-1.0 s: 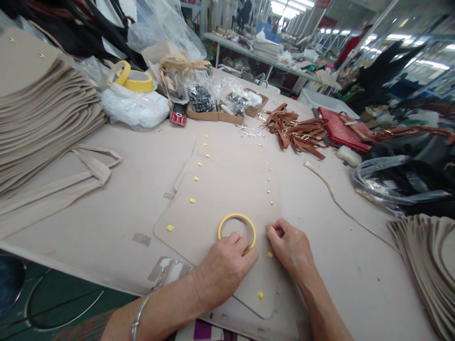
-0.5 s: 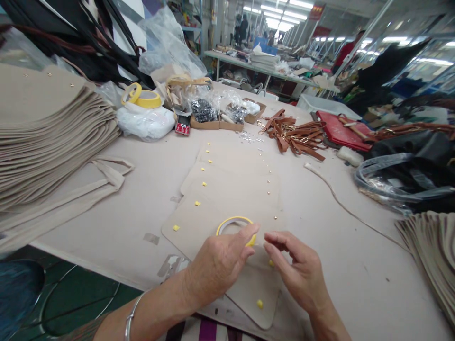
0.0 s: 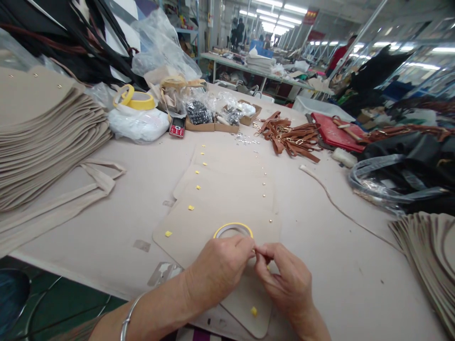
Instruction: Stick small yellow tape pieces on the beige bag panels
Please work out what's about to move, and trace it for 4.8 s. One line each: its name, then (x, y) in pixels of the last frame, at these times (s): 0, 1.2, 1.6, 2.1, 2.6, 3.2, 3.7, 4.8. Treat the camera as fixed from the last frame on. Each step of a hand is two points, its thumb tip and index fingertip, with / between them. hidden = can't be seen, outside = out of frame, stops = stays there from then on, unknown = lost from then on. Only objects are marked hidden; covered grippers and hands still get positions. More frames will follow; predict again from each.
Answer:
thin yellow tape roll: (233, 241) (231, 220) (229, 221) (229, 234) (227, 234) (228, 221) (224, 213) (229, 218)
small yellow tape piece: (255, 249) (267, 218) hidden hidden hidden (254, 231) stops
small yellow tape piece: hidden hidden hidden hidden (247, 239) (258, 217) (259, 218) hidden
left hand: (248, 253)/(251, 258) (244, 240)/(242, 243) (243, 238)/(243, 242) (244, 247)/(252, 227) (241, 244)/(244, 250) (239, 241)/(239, 243) (235, 230)/(236, 233) (243, 232)/(253, 213)
right hand: (263, 255)/(256, 257) (272, 223)/(271, 226) (267, 222)/(266, 228) (256, 249)/(247, 243) (256, 246)/(249, 248) (262, 218)/(262, 224) (265, 221)/(266, 223) (255, 233)/(245, 226)

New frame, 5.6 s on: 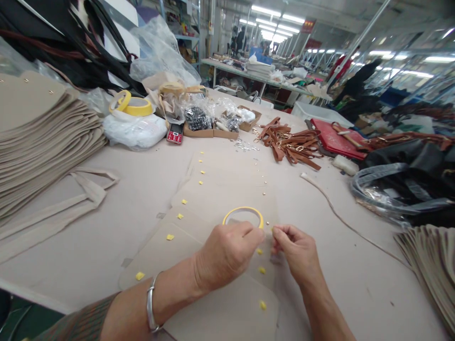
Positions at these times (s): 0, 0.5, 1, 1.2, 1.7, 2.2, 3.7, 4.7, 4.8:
thin yellow tape roll: (243, 224) (232, 218) (230, 219) (229, 208) (220, 203) (234, 216) (233, 202) (238, 210) (237, 210)
small yellow tape piece: (274, 230) (266, 221) (265, 224) hidden hidden hidden (264, 243) stops
small yellow tape piece: hidden hidden hidden hidden hidden (253, 220) (267, 215) (265, 241) (265, 244)
left hand: (253, 237)/(253, 244) (244, 237)/(243, 239) (241, 236)/(242, 238) (238, 221)/(241, 222) (228, 214)/(232, 217) (248, 232)/(257, 215) (243, 215)/(244, 216) (247, 217)/(257, 215) (249, 220)/(264, 209)
right hand: (272, 228)/(271, 234) (267, 220)/(266, 226) (268, 223)/(267, 226) (266, 220)/(264, 224) (267, 234)/(263, 235) (258, 233)/(250, 229) (270, 218)/(272, 219) (269, 234)/(270, 237) (270, 229)/(272, 232)

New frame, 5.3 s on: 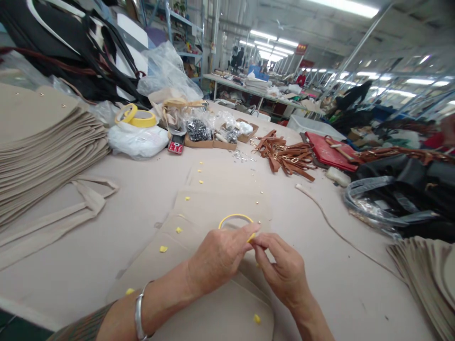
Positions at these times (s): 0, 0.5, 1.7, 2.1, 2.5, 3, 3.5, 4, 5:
thin yellow tape roll: (237, 230) (232, 223) (217, 207) (222, 212) (226, 217) (235, 226) (235, 232) (233, 215) (229, 216)
small yellow tape piece: (252, 237) (249, 231) (255, 222) hidden hidden hidden hidden (255, 239) (255, 239)
small yellow tape piece: hidden hidden hidden hidden hidden (250, 229) (252, 241) (263, 225) (256, 225)
left hand: (247, 246)/(256, 229) (247, 231)/(245, 242) (229, 219)/(231, 219) unknown
right hand: (254, 247)/(247, 246) (255, 236)/(250, 238) (258, 223)/(257, 227) unknown

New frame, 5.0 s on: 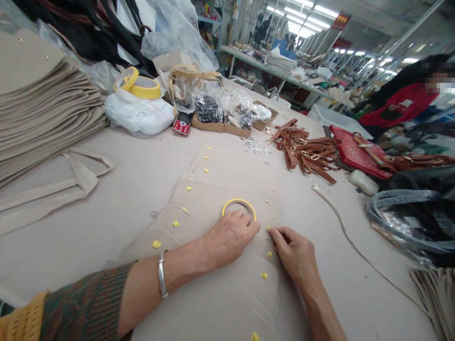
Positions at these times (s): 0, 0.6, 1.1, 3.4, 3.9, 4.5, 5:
thin yellow tape roll: (239, 215) (244, 222) (250, 228) hidden hidden (251, 224) (245, 224)
left hand: (248, 233)/(251, 236) (258, 234)/(270, 225) (265, 246)/(272, 243) unknown
right hand: (273, 230)/(271, 235) (271, 245)/(268, 249) (274, 251)/(264, 250) (253, 236)/(259, 239) unknown

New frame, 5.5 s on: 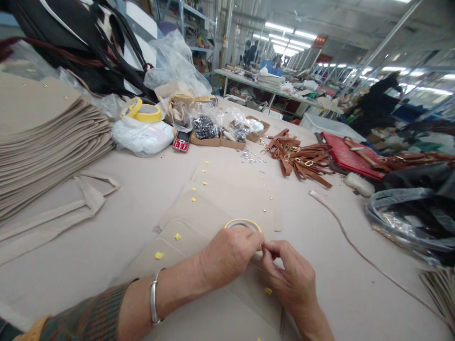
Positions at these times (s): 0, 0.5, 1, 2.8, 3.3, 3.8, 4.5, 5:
thin yellow tape roll: (243, 234) (245, 220) (236, 217) hidden (241, 217) (242, 221) (253, 195) (238, 195)
small yellow tape piece: (264, 244) (278, 233) (265, 236) hidden (264, 244) stops
small yellow tape piece: hidden hidden hidden hidden hidden (258, 233) (275, 200) (266, 216)
left hand: (256, 248)/(255, 252) (258, 233)/(256, 239) (245, 230)/(248, 232) unknown
right hand: (269, 252)/(262, 251) (276, 229)/(278, 237) (267, 234)/(268, 241) unknown

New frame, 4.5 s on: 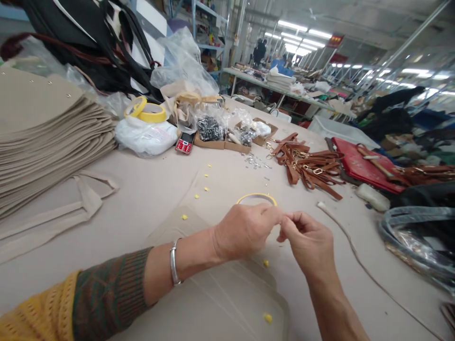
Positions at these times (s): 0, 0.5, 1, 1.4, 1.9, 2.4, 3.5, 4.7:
thin yellow tape roll: (256, 208) (240, 203) (240, 202) (240, 201) (247, 208) (252, 217) (244, 211) (251, 221)
small yellow tape piece: (281, 219) (269, 229) (268, 228) (267, 228) (266, 244) (266, 244) hidden hidden
small yellow tape piece: hidden hidden hidden hidden hidden (268, 232) (274, 233) (273, 246)
left hand: (272, 220)/(273, 226) (250, 217)/(251, 218) (247, 213)/(251, 216) (249, 211)/(252, 214) (255, 219)/(261, 220) (268, 235)/(272, 227) (254, 227)/(256, 228) (264, 232)/(276, 218)
right hand: (283, 215)/(283, 221) (271, 229)/(271, 235) (272, 229)/(274, 227) (271, 229)/(270, 234) (274, 240)/(271, 240) (273, 235)/(265, 234) (276, 232)/(275, 238) (280, 236)/(275, 233)

